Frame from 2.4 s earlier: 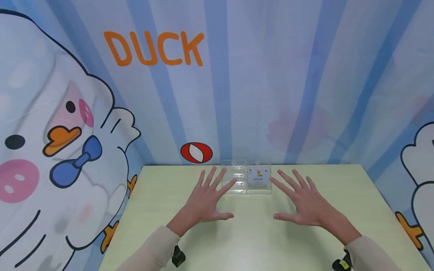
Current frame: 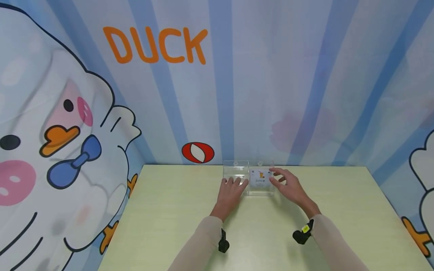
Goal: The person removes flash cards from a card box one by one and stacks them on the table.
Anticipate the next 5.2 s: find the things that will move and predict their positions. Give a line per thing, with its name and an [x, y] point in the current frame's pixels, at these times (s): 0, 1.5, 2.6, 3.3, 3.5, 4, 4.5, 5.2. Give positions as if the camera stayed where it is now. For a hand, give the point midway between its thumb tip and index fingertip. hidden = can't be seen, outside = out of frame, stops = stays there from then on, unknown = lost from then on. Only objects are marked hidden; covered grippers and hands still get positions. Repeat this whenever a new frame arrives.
white juice flash card: [261, 178] [261, 179] [272, 195] [272, 215] stops
right hand: [265, 171] [264, 170] [273, 185] [270, 206] [270, 209] [269, 211] [269, 211] [266, 197]

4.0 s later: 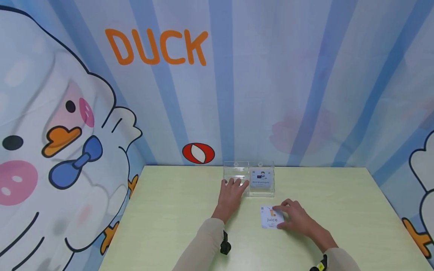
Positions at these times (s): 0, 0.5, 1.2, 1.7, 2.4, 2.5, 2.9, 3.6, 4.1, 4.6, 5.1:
blue accountant flash card: [261, 178] [261, 178] [261, 178] [261, 178] [261, 178] [261, 178] [261, 178] [261, 179] [261, 177] [268, 179] [271, 191]
right hand: [270, 211] [269, 212] [266, 198] [265, 176] [266, 176] [266, 176] [266, 176] [264, 177] [261, 173] [266, 175] [269, 185]

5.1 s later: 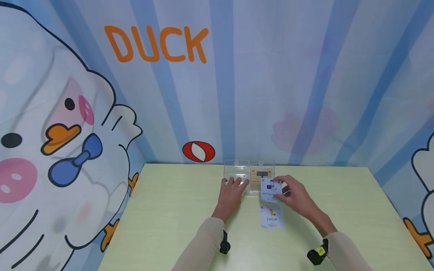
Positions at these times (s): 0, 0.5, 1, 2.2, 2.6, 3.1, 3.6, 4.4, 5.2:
blue accountant flash card: [271, 190] [271, 207] [272, 214] stops
right hand: [269, 184] [270, 198] [270, 203] [270, 208] [269, 207] [268, 206] [268, 187] [265, 174] [265, 175]

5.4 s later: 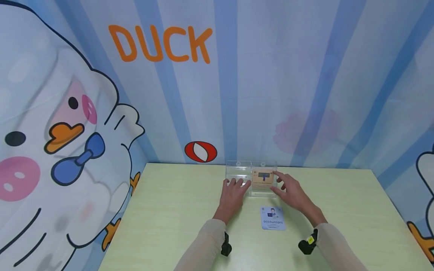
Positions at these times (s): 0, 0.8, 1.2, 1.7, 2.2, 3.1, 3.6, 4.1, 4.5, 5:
orange blackboard flash card: [263, 178] [263, 178] [263, 178] [263, 179] [263, 179] [268, 178] [272, 187] [274, 201] [274, 212] [274, 216]
right hand: [267, 176] [266, 175] [266, 175] [265, 176] [262, 176] [266, 172] [269, 179] [271, 191] [271, 200] [270, 203]

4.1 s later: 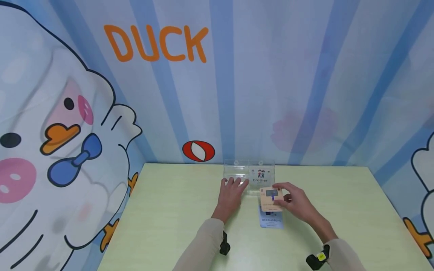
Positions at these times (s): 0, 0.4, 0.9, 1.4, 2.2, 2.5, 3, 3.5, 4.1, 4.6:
orange blackboard flash card: [272, 199] [272, 210] [272, 214] stops
right hand: [269, 189] [269, 198] [268, 202] [268, 203] [267, 206] [267, 206] [268, 203] [269, 187] [266, 174] [265, 172]

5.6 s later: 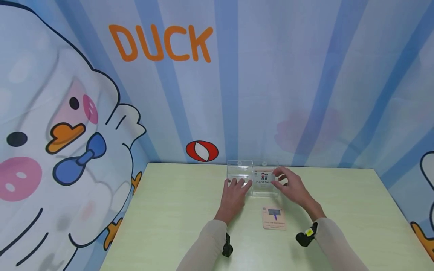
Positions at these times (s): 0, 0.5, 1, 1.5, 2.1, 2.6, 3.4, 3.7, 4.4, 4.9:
white brother flash card: [264, 178] [265, 179] [264, 179] [266, 176] [272, 180] [275, 193] [276, 213] [276, 216] stops
right hand: [267, 174] [264, 176] [264, 174] [266, 172] [271, 174] [273, 185] [274, 201] [273, 204] stops

